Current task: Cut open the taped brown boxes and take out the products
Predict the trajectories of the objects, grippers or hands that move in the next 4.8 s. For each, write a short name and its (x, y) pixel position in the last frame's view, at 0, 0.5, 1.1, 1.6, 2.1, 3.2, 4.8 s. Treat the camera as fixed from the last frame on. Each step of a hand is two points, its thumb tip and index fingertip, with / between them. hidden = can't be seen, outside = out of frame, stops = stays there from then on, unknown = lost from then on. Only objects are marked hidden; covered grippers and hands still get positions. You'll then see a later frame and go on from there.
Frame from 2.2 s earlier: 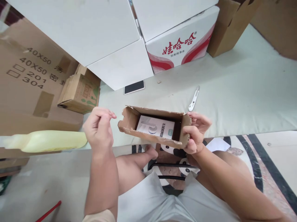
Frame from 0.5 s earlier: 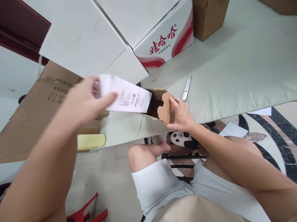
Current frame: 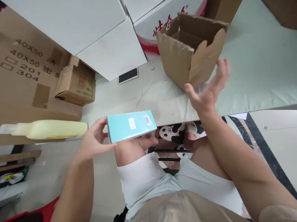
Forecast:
brown cardboard box: (191, 52) (182, 62) (182, 62) (182, 62) (182, 62) (182, 62) (216, 12)
white and teal product box: (131, 126) (143, 178) (124, 81) (95, 49) outside (205, 16) hidden
left hand: (116, 142)/(111, 118) (115, 173)/(128, 161) (110, 98)/(112, 86) (77, 70)/(95, 68) (119, 117)/(125, 118) (127, 89)/(135, 92) (116, 89)/(122, 90)
right hand: (184, 90)/(209, 65) (162, 166)/(148, 169) (118, 95)/(126, 79) (91, 57)/(102, 51) (285, 71)/outside (215, 21)/(214, 24) outside

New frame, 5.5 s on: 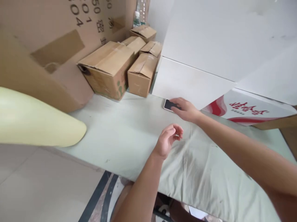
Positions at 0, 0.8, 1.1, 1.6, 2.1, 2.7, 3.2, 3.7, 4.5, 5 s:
brown cardboard box: (142, 74) (145, 93) (182, 144) (218, 167) (224, 169) (221, 169) (225, 173) (231, 183) (259, 198) (263, 202)
white utility knife: (240, 160) (240, 160) (240, 160) (239, 158) (253, 180) (220, 162) (290, 186) (234, 163) stops
left hand: (176, 129)/(181, 132) (126, 127)/(129, 118) (144, 123)/(146, 115) (196, 142)/(196, 127) (203, 145)/(201, 128) (197, 147)/(199, 128) (195, 141)/(199, 138) (210, 170)/(207, 165) (228, 163)/(199, 165) (224, 161)/(200, 166)
right hand: (172, 107)/(168, 101) (153, 112)/(155, 97) (218, 174)/(217, 156) (243, 165)/(243, 163) (265, 188)/(261, 178) (252, 202)/(233, 174) (293, 205)/(285, 188) (284, 212)/outside unknown

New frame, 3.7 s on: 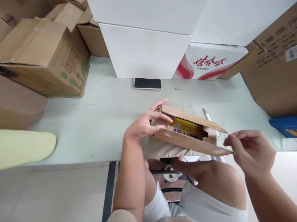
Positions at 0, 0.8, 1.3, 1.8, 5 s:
brown cardboard box: (190, 131) (195, 132) (197, 135) (198, 136) (189, 100)
yellow WATER product box: (185, 129) (185, 129) (186, 131) (186, 132) outside
left hand: (170, 128)/(170, 125) (175, 116)/(162, 128) (174, 117)/(163, 128) (178, 117)/(166, 127) outside/(207, 217)

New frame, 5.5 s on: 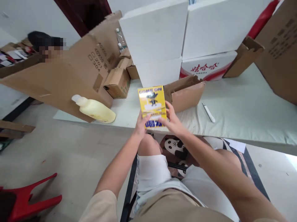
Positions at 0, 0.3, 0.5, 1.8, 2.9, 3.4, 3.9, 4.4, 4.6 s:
brown cardboard box: (185, 94) (185, 94) (185, 94) (185, 94) (194, 100) (247, 88) (243, 75) (240, 65) (240, 65)
yellow WATER product box: (153, 107) (144, 64) (149, 63) (235, 78) (217, 69) (217, 69) hidden hidden hidden
left hand: (151, 114)/(153, 109) (143, 64)/(147, 70) (147, 63)/(151, 69) (155, 92)/(157, 98) (159, 97)/(158, 103) (160, 97)/(160, 102) (160, 95)/(160, 101) (155, 94)/(155, 101) (149, 96)/(150, 103)
right hand: (157, 119)/(163, 100) (150, 67)/(154, 64) (154, 65)/(157, 63) (244, 78)/(245, 80) (208, 92)/(207, 92) (268, 95)/(270, 90) unknown

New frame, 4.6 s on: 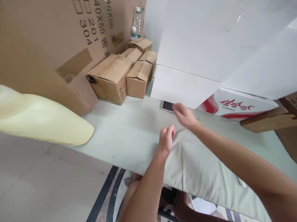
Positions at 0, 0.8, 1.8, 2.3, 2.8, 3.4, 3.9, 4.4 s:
brown cardboard box: (138, 78) (139, 88) (222, 154) (223, 157) (222, 156) (235, 162) (235, 163) (228, 162)
white utility knife: (241, 182) (241, 182) (241, 182) (241, 182) outside (259, 177) (260, 178) outside
left hand: (173, 124)/(171, 135) (135, 123)/(137, 129) (206, 142)/(197, 126) (208, 147)/(200, 131) (207, 150)/(201, 133) (215, 156)/(209, 140) (215, 156)/(207, 140) (206, 151)/(200, 134)
right hand: (174, 110)/(172, 106) (142, 98)/(141, 89) (282, 183)/(247, 168) (241, 165)/(243, 157) (293, 187)/(273, 171) (242, 165)/(234, 165) (244, 163)/(235, 163) outside

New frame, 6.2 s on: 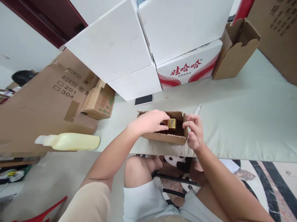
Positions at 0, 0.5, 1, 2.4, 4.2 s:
brown cardboard box: (163, 127) (161, 125) (187, 100) (185, 96) (185, 96)
yellow cartoon snack box: (167, 123) (166, 121) (137, 119) (130, 78) (227, 74)
left hand: (166, 128)/(167, 127) (159, 124)/(163, 123) (129, 113)/(129, 109) (126, 82)/(131, 88) (163, 128)/(158, 129)
right hand: (190, 133)/(182, 130) (172, 140)/(179, 113) (183, 119)/(210, 99) (131, 78)/(138, 87) (231, 80)/(240, 79)

